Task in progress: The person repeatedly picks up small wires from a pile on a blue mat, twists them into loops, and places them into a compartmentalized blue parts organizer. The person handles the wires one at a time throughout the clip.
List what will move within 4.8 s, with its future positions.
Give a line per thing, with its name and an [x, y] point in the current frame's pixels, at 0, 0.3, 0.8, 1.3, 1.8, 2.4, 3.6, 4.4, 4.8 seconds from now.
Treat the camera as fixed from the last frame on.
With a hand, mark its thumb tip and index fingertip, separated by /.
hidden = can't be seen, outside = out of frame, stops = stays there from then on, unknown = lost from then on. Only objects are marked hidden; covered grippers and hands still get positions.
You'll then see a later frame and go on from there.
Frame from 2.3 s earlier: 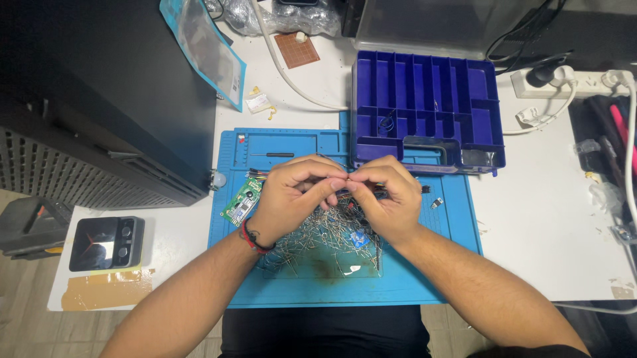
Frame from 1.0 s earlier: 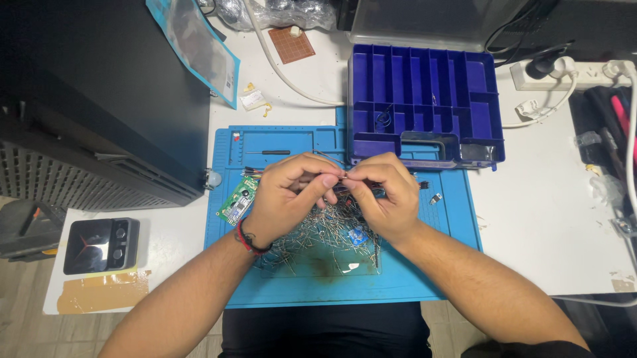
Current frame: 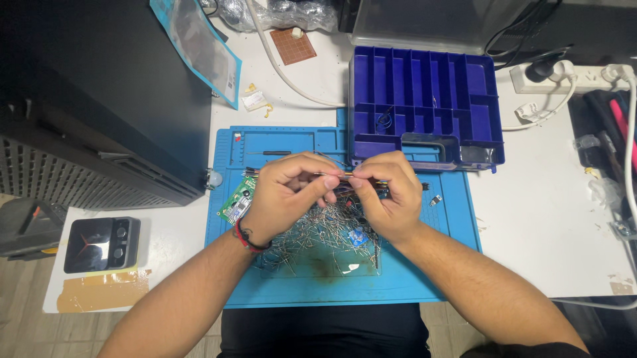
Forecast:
small thin wire: [344, 176] [345, 178] [419, 90] [440, 85] hidden hidden hidden hidden hidden
left hand: [338, 181]/[341, 174] [340, 183]/[343, 176] [307, 154]/[314, 136] [301, 149]/[310, 139] [263, 125]/[265, 112] [254, 119]/[254, 105] [335, 195]/[341, 185] [337, 182]/[342, 183] [345, 193]/[344, 173]
right hand: [354, 174]/[357, 175] [354, 174]/[353, 175] [431, 102]/[439, 108] [446, 93]/[452, 96] [400, 128]/[405, 114] [324, 219]/[322, 213] [350, 182]/[348, 183] [340, 187]/[342, 185] [352, 183]/[355, 183]

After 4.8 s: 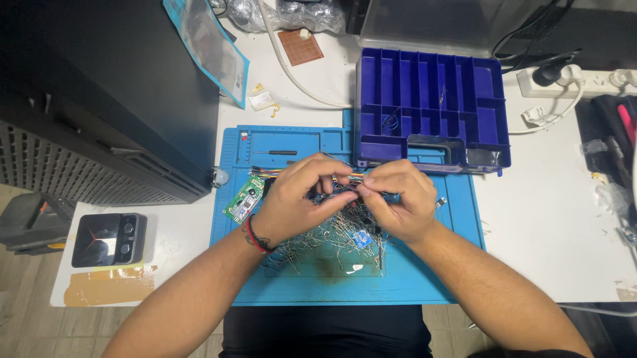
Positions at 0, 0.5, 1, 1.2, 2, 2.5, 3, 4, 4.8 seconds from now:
small thin wire: [358, 184] [361, 186] [364, 188] [359, 187] [357, 188] [356, 186] [355, 185] [353, 183] [429, 94]
left hand: [352, 193]/[352, 173] [358, 195]/[359, 182] [353, 189]/[361, 188] [354, 191]/[359, 187] [349, 191]/[358, 191] [346, 186]/[356, 186] [349, 188]/[357, 185] [349, 185]/[354, 181] [310, 151]/[315, 145]
right hand: [360, 183]/[363, 183] [358, 185]/[363, 185] [355, 185]/[361, 187] [356, 185]/[361, 186] [357, 191]/[357, 190] [359, 183]/[360, 184] [357, 182]/[358, 182] [358, 180]/[359, 179] [441, 108]/[443, 117]

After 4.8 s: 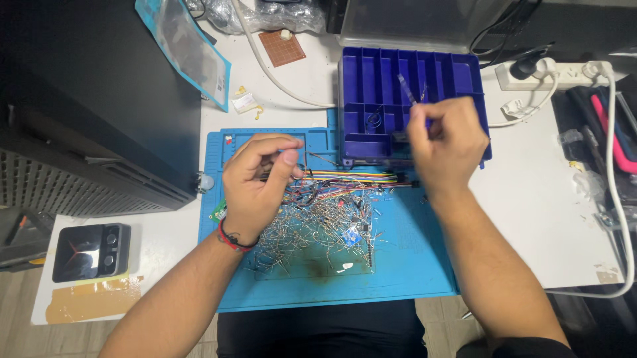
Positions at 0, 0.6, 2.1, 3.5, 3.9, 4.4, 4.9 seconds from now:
left hand: [290, 152]/[295, 146] [273, 148]/[280, 145] [291, 148]/[298, 147] [331, 181]/[338, 175] [330, 181]/[339, 180] [328, 182]/[336, 180] [332, 189]/[338, 189]
right hand: [419, 104]/[421, 113] [473, 79]/[481, 83] [323, 212]/[324, 213] [339, 180]/[341, 176] [340, 179]/[340, 175] [338, 184]/[340, 179] [339, 186]/[344, 183]

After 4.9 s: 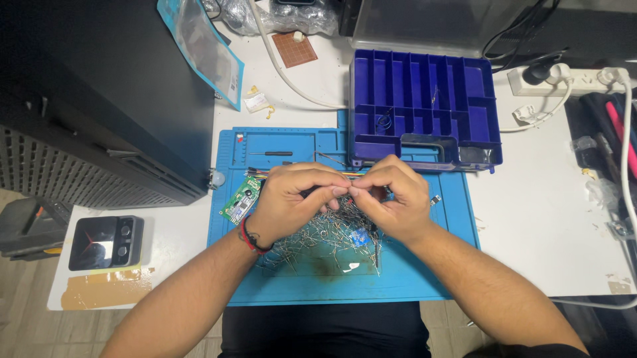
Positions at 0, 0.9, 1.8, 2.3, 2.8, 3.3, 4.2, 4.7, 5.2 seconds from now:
small thin wire: [350, 187] [349, 188] [348, 183] [344, 181] [346, 182] [350, 177] [349, 186] [419, 96] [436, 97]
left hand: [343, 188]/[349, 188] [340, 188]/[344, 184] [339, 186]/[347, 185] [342, 190]/[348, 177] [333, 179]/[340, 179] [327, 175]/[335, 176] [340, 188]/[348, 185] [321, 160]/[326, 154] [322, 160]/[329, 158]
right hand: [349, 186]/[354, 183] [349, 185]/[354, 187] [350, 182]/[351, 181] [351, 181]/[354, 179] [351, 181]/[356, 177] [367, 175]/[368, 178] [354, 183]/[352, 183] [433, 106]/[433, 102] [443, 95]/[455, 89]

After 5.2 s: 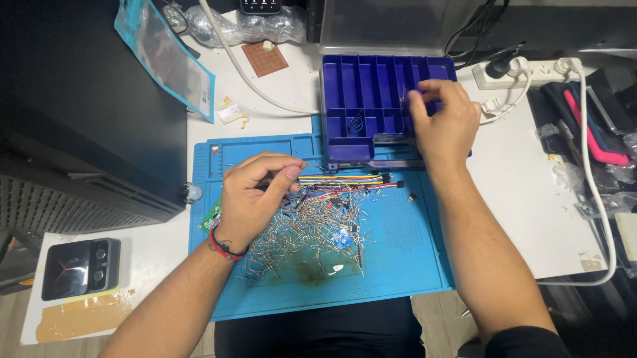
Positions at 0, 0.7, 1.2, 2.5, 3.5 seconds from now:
left hand: [295, 166]/[301, 163] [270, 154]/[282, 159] [264, 150]/[279, 156] [316, 193]/[323, 189] [325, 194]/[331, 180]

